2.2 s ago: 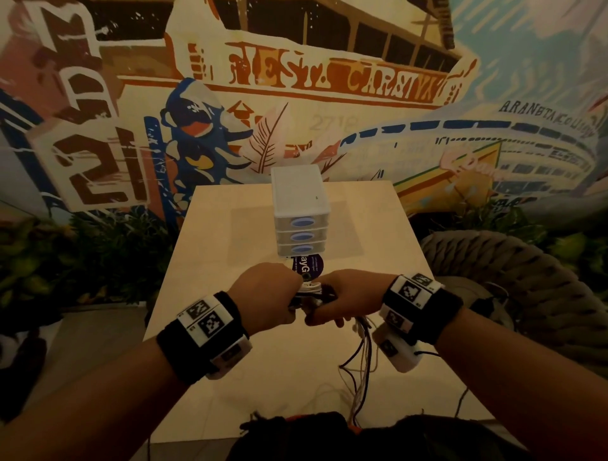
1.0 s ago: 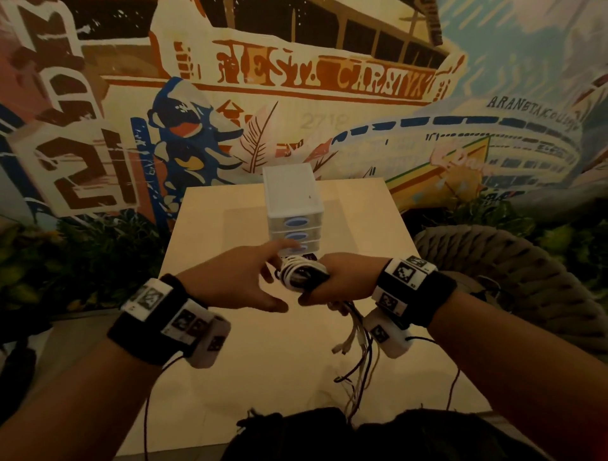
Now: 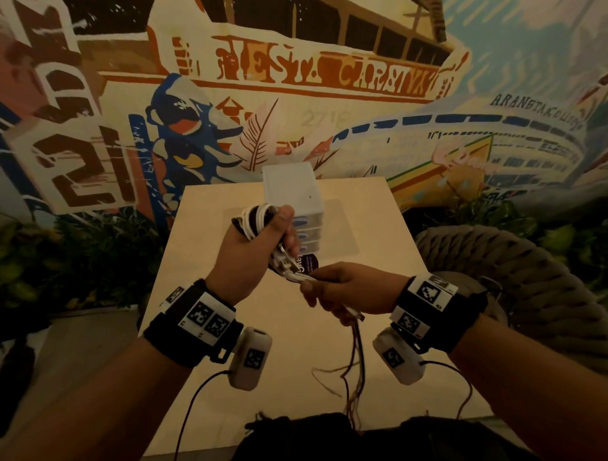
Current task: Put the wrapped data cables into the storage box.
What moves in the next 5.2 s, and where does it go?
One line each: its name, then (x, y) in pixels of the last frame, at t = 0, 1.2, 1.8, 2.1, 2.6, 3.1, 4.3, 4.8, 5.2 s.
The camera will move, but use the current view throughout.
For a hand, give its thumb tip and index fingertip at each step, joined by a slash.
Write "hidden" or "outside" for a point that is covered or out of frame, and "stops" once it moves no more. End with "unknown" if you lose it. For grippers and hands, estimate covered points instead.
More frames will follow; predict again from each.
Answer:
bundle of black and white data cables: (267, 238) (294, 280) (309, 288) (304, 293) (311, 297) (313, 291) (299, 247) (284, 237) (292, 260)
left hand: (292, 206)/(291, 235) (304, 297)/(307, 298) (300, 303)/(298, 301) (303, 305)/(304, 291) (302, 308)/(300, 305) (310, 296)/(307, 282) (336, 274)/(332, 258) (306, 248)/(302, 249) (300, 275)/(291, 273)
right hand: (299, 285)/(312, 304) (302, 240)/(310, 297) (293, 317)/(296, 316) (304, 313)/(308, 315) (298, 332)/(302, 322) (307, 306)/(317, 310) (294, 286)/(296, 290) (315, 282)/(325, 305) (322, 282)/(325, 304)

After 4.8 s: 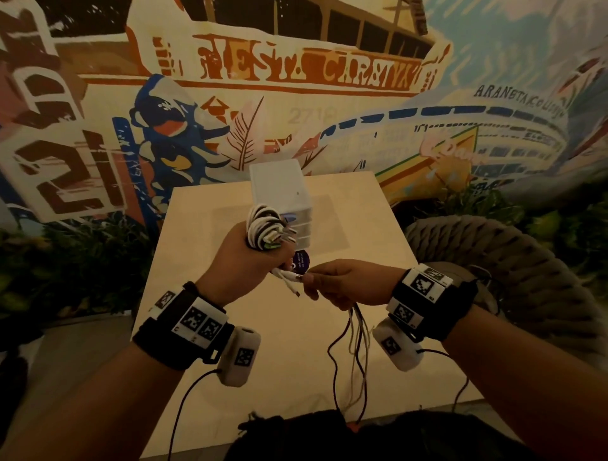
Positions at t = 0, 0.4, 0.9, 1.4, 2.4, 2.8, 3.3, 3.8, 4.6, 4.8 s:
bundle of black and white data cables: (269, 233) (278, 255) (280, 279) (293, 292) (297, 298) (303, 288) (305, 267) (289, 252) (269, 249) (269, 254)
left hand: (290, 243)/(287, 244) (287, 270)/(277, 268) (285, 300)/(282, 297) (291, 332)/(300, 297) (294, 319)/(293, 307) (300, 301)/(298, 283) (301, 294)/(297, 235) (314, 267)/(331, 237) (292, 251)/(281, 260) (286, 255)/(286, 252)
right hand: (301, 275)/(312, 298) (308, 276)/(313, 297) (298, 278)/(306, 302) (313, 275)/(312, 301) (299, 324)/(298, 323) (305, 318)/(297, 313) (306, 297)/(303, 292) (291, 286)/(259, 278) (307, 263)/(321, 288) (312, 263)/(329, 288)

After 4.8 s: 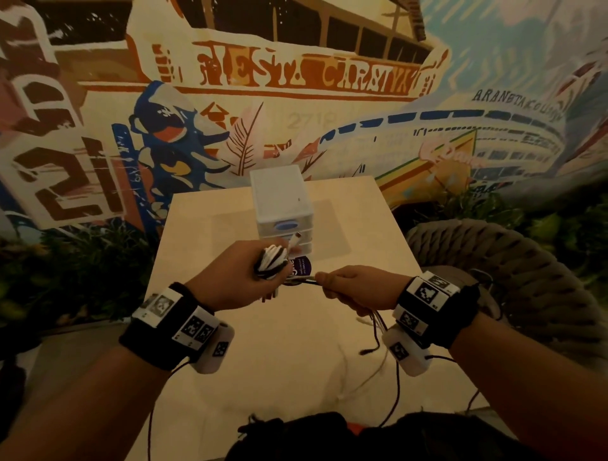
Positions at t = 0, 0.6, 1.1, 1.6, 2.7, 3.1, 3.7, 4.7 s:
bundle of black and white data cables: (273, 263) (287, 286) (295, 288) (308, 294) (301, 286) (297, 271) (305, 261) (300, 254)
left hand: (290, 264)/(290, 261) (287, 295)/(288, 290) (287, 292)/(278, 295) (299, 309)/(297, 308) (309, 304)/(304, 280) (308, 300)/(299, 237) (271, 249)/(275, 227) (298, 251)/(304, 234)
right hand: (315, 272)/(333, 297) (303, 271)/(326, 292) (288, 308)/(290, 274) (294, 331)/(299, 319) (301, 304)/(308, 308) (303, 295)/(302, 299) (312, 281)/(314, 283) (291, 274)/(284, 280)

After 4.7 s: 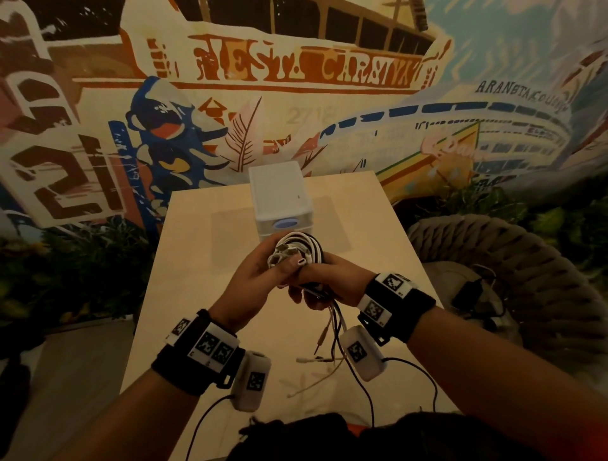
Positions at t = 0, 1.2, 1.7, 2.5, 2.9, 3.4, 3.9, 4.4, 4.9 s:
bundle of black and white data cables: (298, 255) (283, 255) (292, 282) (302, 297) (300, 287) (304, 282) (303, 286) (302, 285) (293, 257)
left hand: (296, 252)/(303, 234) (303, 265)/(297, 243) (293, 299)/(295, 277) (298, 303)/(298, 287) (299, 302)/(313, 242) (299, 299)/(298, 277) (294, 295)/(301, 275) (301, 300)/(307, 266) (317, 278)/(322, 244)
right hand: (290, 276)/(283, 282) (301, 293)/(310, 310) (298, 293)/(307, 313) (291, 309)/(299, 317) (291, 308)/(294, 313) (297, 309)/(299, 308) (295, 307)/(300, 302) (308, 308)/(310, 308) (292, 294)/(282, 284)

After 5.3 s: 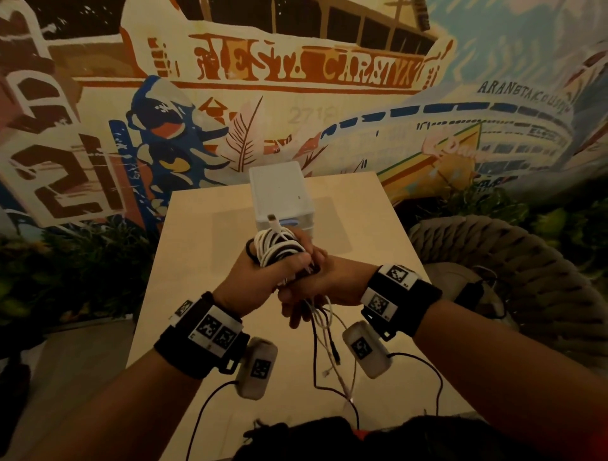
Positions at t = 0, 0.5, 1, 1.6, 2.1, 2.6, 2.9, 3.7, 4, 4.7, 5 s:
bundle of black and white data cables: (281, 250) (271, 244) (260, 240) (295, 297) (299, 303) (305, 301) (302, 284) (300, 284) (306, 255) (250, 232) (255, 241)
left hand: (306, 250)/(309, 249) (294, 249)/(292, 248) (281, 244)/(279, 241) (288, 321)/(299, 288) (281, 309)/(299, 287) (298, 318)/(300, 292) (299, 306)/(303, 269) (300, 305)/(307, 256) (311, 305)/(304, 256) (284, 245)/(283, 235) (279, 262)/(269, 254)
right hand: (281, 295)/(269, 289) (290, 314)/(286, 311) (287, 300)/(309, 312) (299, 302)/(298, 320) (312, 317)/(286, 323) (297, 330)/(296, 326) (298, 313)/(301, 306) (295, 308)/(309, 307) (301, 285)/(303, 285) (274, 301)/(279, 312) (295, 285)/(303, 303)

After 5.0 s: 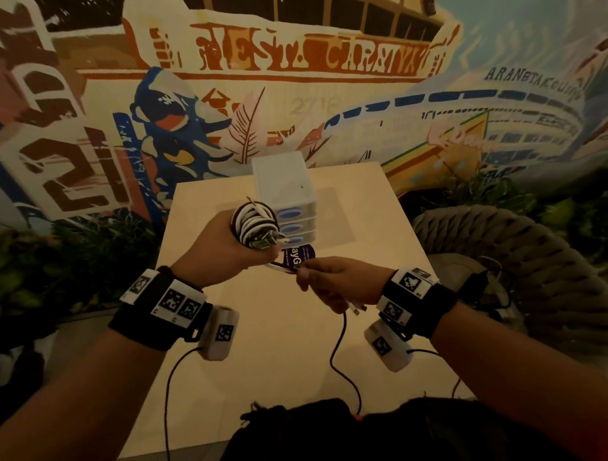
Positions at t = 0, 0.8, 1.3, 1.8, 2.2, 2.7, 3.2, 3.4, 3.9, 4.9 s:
bundle of black and white data cables: (257, 227) (289, 279) (294, 289) (300, 292) (302, 268) (298, 253) (270, 216) (266, 220) (288, 267) (296, 283)
left hand: (280, 246)/(271, 240) (283, 301)/(289, 283) (279, 302)/(292, 278) (297, 308)/(295, 295) (304, 300)/(310, 239) (326, 283)/(343, 232) (304, 222)/(299, 221) (292, 238)/(289, 236) (286, 278)/(286, 267) (300, 304)/(299, 260)
right hand: (297, 270)/(305, 288) (304, 276)/(298, 295) (302, 285)/(292, 305) (292, 314)/(298, 311) (305, 297)/(303, 294) (306, 289)/(281, 281) (294, 278)/(293, 292) (309, 266)/(312, 286) (311, 236)/(297, 282) (297, 302)/(309, 291)

